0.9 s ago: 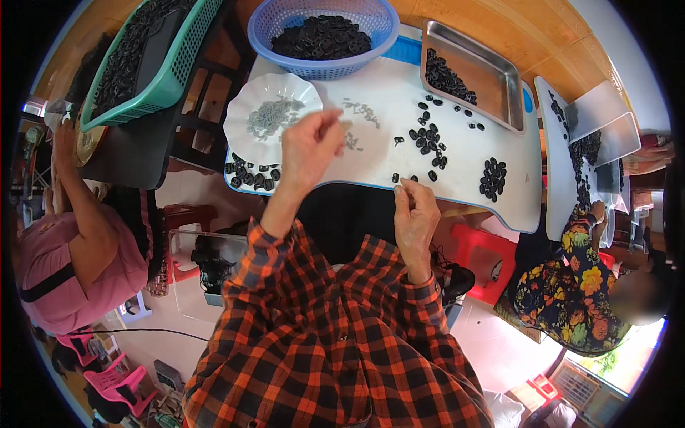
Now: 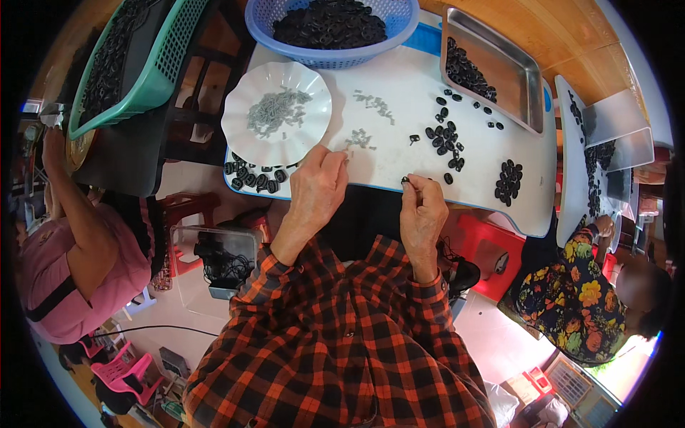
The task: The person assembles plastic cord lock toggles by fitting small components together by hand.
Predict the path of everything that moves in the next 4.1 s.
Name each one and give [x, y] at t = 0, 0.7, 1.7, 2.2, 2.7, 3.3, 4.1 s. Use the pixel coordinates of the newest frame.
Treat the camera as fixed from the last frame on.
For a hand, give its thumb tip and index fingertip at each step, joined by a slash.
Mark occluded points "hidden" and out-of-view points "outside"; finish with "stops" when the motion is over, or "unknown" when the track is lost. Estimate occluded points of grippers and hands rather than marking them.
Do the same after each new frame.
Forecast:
black plastic cord lock body: [406, 181] [400, 181] [404, 178] [399, 185] [395, 185] stops
left hand: [342, 162]/[342, 156] [351, 160]/[351, 157] [391, 195]/[399, 191] [378, 178]/[388, 181] [378, 179]/[389, 184] [381, 182]/[390, 184] [383, 186]/[387, 190]

